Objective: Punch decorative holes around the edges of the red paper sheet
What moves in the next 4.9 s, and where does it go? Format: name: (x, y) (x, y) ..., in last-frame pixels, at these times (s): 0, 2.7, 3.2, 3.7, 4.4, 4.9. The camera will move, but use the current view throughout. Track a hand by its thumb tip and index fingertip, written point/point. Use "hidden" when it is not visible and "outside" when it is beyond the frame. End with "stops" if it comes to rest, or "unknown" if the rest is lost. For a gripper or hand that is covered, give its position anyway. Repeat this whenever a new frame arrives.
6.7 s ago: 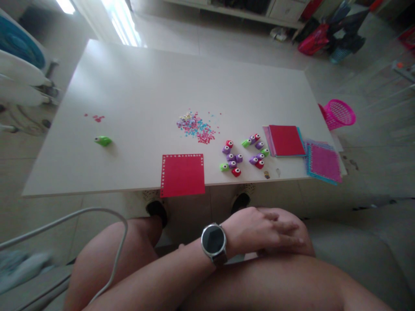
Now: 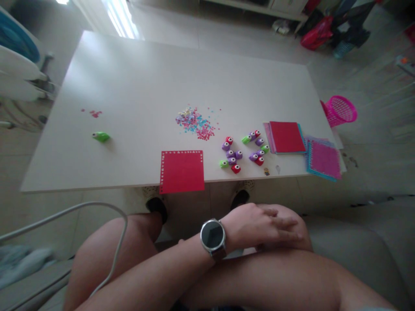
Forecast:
purple craft punch: (238, 155) (238, 155) (238, 155) (236, 151) (234, 144) (212, 161)
left hand: (280, 237)/(300, 238) (280, 237)/(300, 239) (272, 227)/(276, 229) (228, 179)/(232, 182) (198, 185)/(205, 180) (200, 182)/(204, 180)

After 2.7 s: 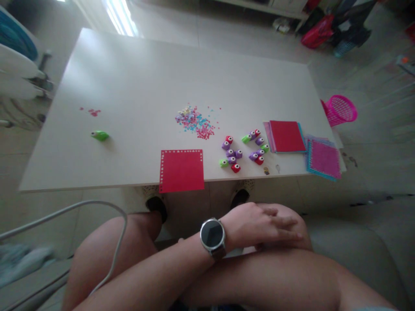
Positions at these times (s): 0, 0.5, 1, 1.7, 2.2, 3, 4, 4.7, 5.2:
purple craft punch: (238, 155) (238, 155) (236, 150) (234, 143) (211, 160) (207, 160) stops
left hand: (280, 236)/(299, 238) (271, 226)/(276, 228) (228, 178)/(232, 181) (198, 184)/(205, 179) (199, 181)/(203, 179) (197, 180)/(204, 179) (196, 177)/(203, 168) (194, 177)/(203, 162) (197, 176)/(206, 160)

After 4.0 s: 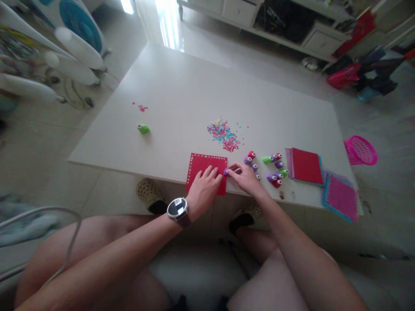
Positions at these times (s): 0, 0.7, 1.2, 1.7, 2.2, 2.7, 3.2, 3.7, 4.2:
purple craft punch: (228, 172) (228, 172) (228, 170) (230, 171) (236, 169) stops
left hand: (215, 185)/(222, 178) (214, 185)/(224, 173) (217, 184)/(227, 170) (215, 186)/(221, 178) (216, 188)/(220, 182) stops
right hand: (227, 170)/(228, 171) (226, 171)/(226, 171) (227, 171)/(226, 172) (229, 171)/(229, 170) (237, 170)/(234, 169) (235, 173)/(226, 168) (236, 170)/(230, 164) stops

